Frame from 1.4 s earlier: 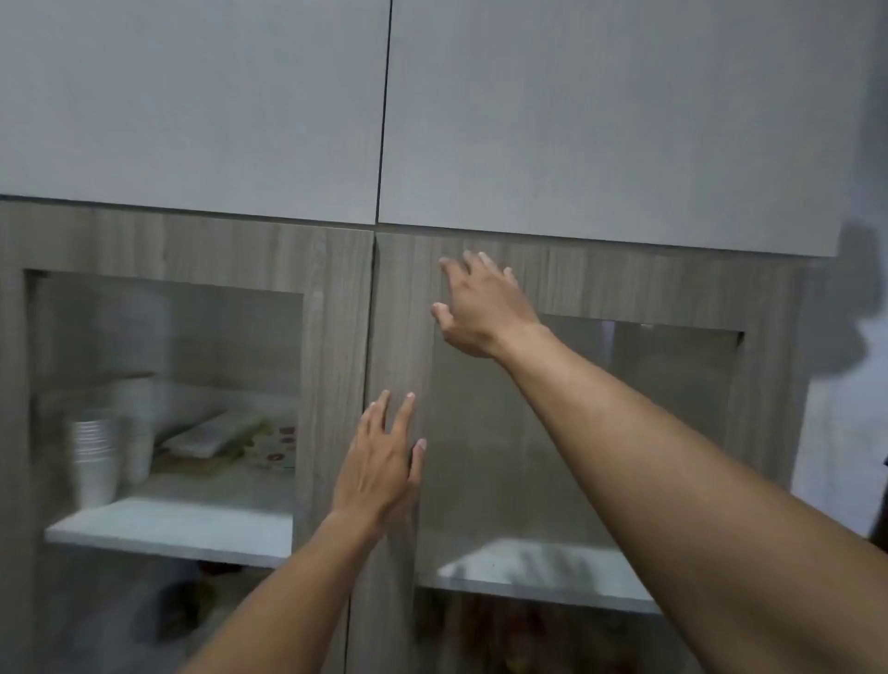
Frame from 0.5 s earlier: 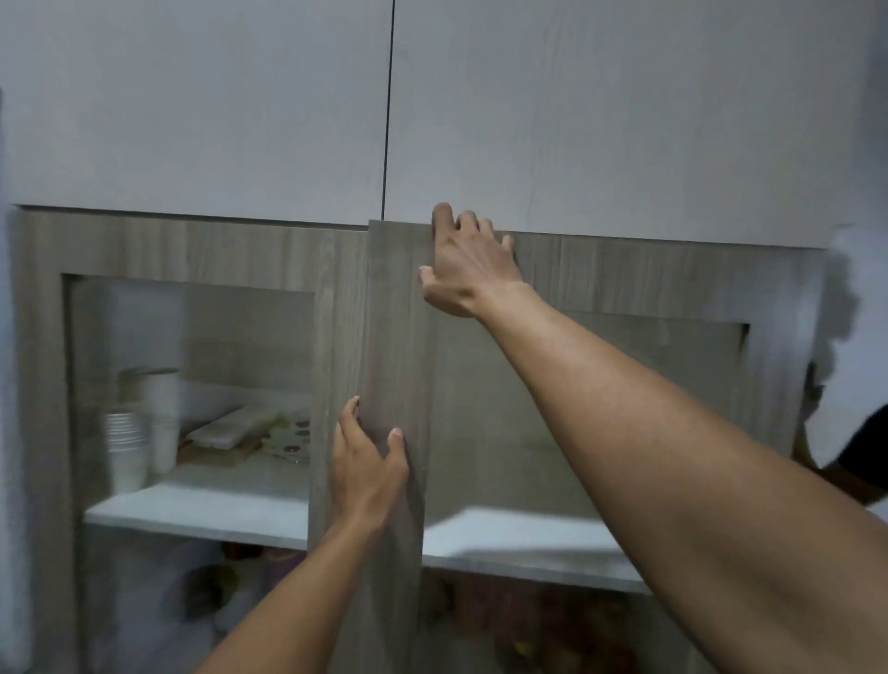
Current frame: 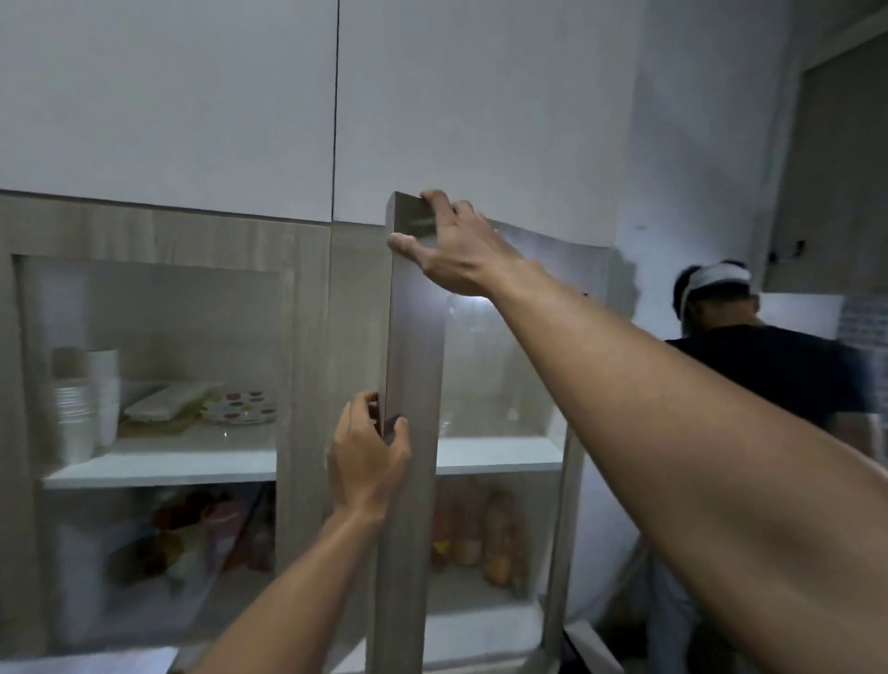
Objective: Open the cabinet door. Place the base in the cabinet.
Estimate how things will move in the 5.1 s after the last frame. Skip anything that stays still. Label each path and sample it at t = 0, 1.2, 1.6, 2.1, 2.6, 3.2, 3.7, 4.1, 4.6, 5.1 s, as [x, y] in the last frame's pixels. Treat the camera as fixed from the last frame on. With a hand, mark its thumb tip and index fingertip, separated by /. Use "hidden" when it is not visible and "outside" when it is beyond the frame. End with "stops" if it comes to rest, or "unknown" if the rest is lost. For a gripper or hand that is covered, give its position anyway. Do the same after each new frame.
wood-framed glass cabinet door: [493, 459] [686, 484] [681, 484] [695, 499] [673, 467] stops
left hand: [398, 418]/[383, 402] outside outside [837, 417]/[793, 368] [474, 418]/[443, 373] [127, 502]/[83, 449] outside outside outside outside
right hand: [391, 232]/[424, 195] outside outside outside/[874, 267] [558, 363]/[546, 328] [222, 434]/[229, 384] outside outside outside outside

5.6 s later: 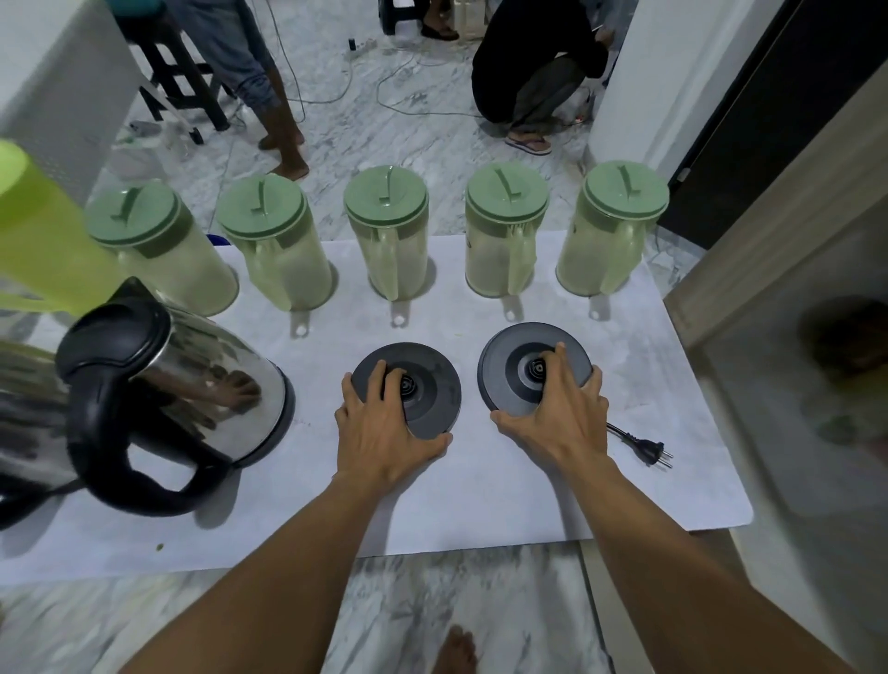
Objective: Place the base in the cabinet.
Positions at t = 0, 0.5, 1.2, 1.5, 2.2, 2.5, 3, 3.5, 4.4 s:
round black kettle base: [407, 391] [404, 379] [430, 339] [469, 340] hidden hidden hidden hidden hidden
round black kettle base with trailing plug: [534, 371] [550, 375] [687, 399] outside hidden hidden hidden hidden hidden
left hand: [448, 439]/[401, 377] [450, 435]/[401, 370] [475, 447]/[427, 311] [503, 533]/[476, 286] unknown
right hand: [497, 416]/[544, 357] [508, 420]/[559, 360] [590, 457]/[701, 386] outside unknown

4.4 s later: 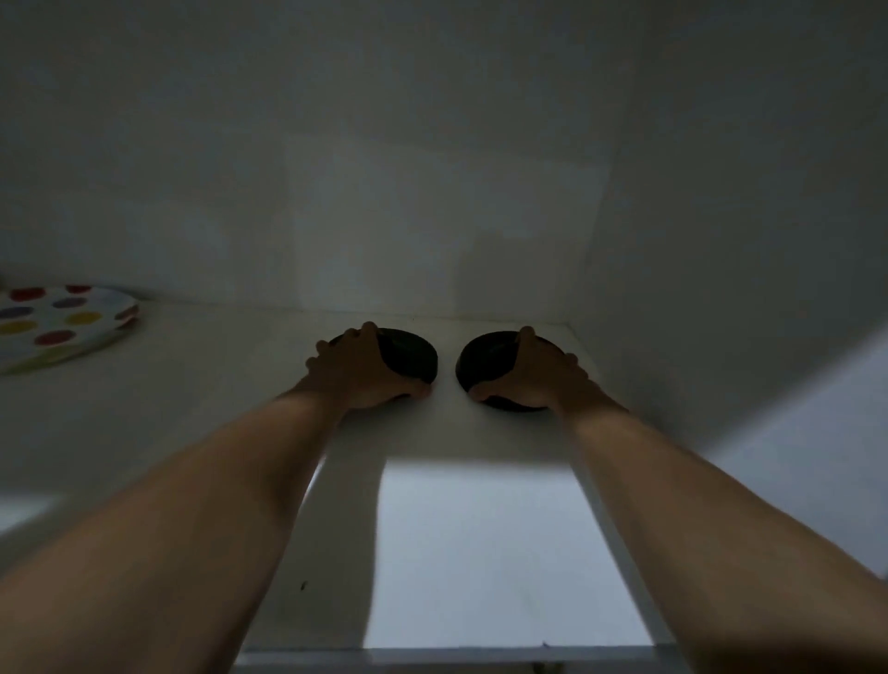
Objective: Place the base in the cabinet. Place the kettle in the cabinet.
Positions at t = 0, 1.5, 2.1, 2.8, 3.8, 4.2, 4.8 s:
left hand: [430, 391]/[375, 340] [416, 328]/[371, 278] unknown
right hand: [466, 393]/[521, 331] [500, 347]/[553, 312] outside/[573, 485] unknown

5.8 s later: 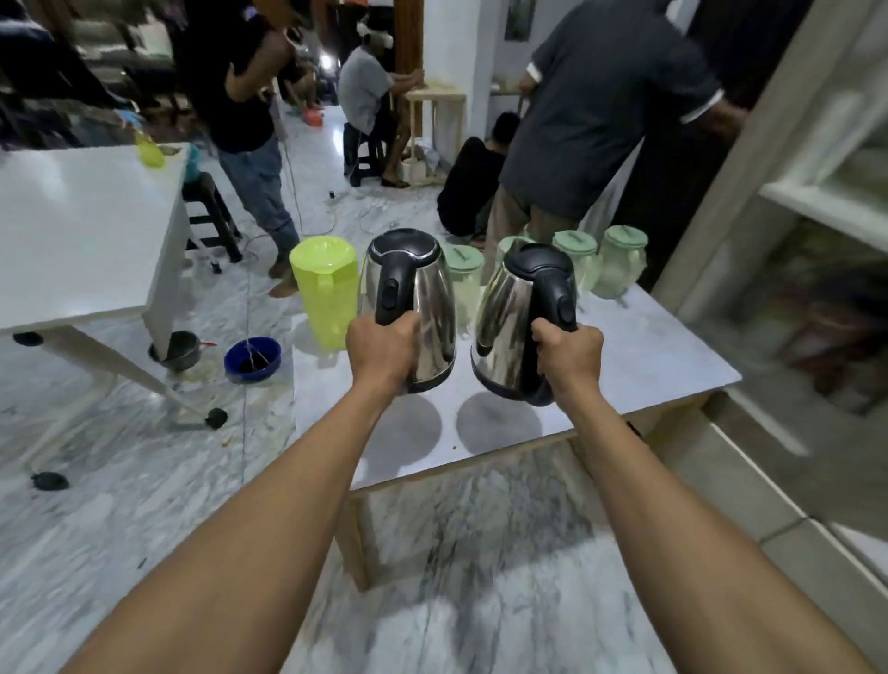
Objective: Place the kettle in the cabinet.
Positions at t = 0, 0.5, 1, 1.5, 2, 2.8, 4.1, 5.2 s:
steel kettle with silver-rimmed lid: [408, 308] [595, 285] outside outside outside outside outside outside
steel kettle with black lid: [523, 322] [767, 360] outside hidden hidden hidden outside outside
left hand: [413, 322]/[408, 335] [599, 281]/[582, 300] outside outside outside outside outside outside
right hand: [534, 331]/[546, 345] [785, 359]/[784, 390] outside unknown

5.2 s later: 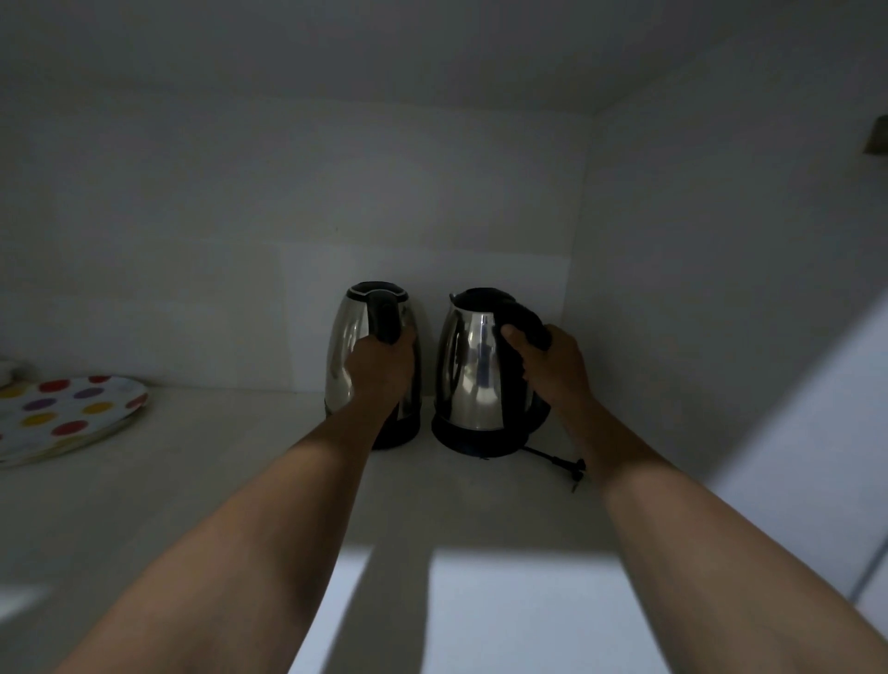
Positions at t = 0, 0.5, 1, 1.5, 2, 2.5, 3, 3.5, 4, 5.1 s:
left hand: [405, 323]/[405, 354] [424, 321]/[422, 344] [412, 310]/[370, 304] [251, 440]/[235, 361] unknown
right hand: [504, 325]/[518, 346] [522, 327]/[541, 337] [510, 322]/[555, 286] [414, 435]/[496, 348] unknown

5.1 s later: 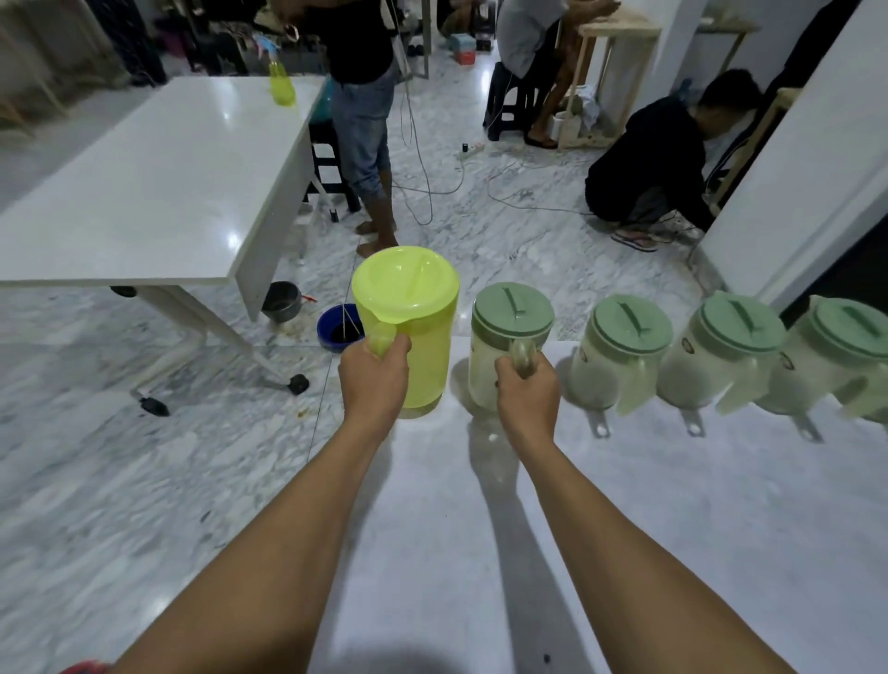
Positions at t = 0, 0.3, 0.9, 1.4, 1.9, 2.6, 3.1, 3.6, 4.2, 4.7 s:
large lime-yellow pitcher: [407, 331] [389, 285] [476, 199] hidden hidden hidden hidden hidden hidden hidden
clear pitcher with green lid: [508, 347] [516, 324] [786, 345] hidden hidden hidden hidden hidden hidden hidden
left hand: [401, 341]/[401, 362] [374, 297]/[373, 318] [416, 146]/[401, 196] unknown
right hand: [502, 363]/[504, 370] [517, 332]/[523, 348] [810, 336]/[841, 398] unknown

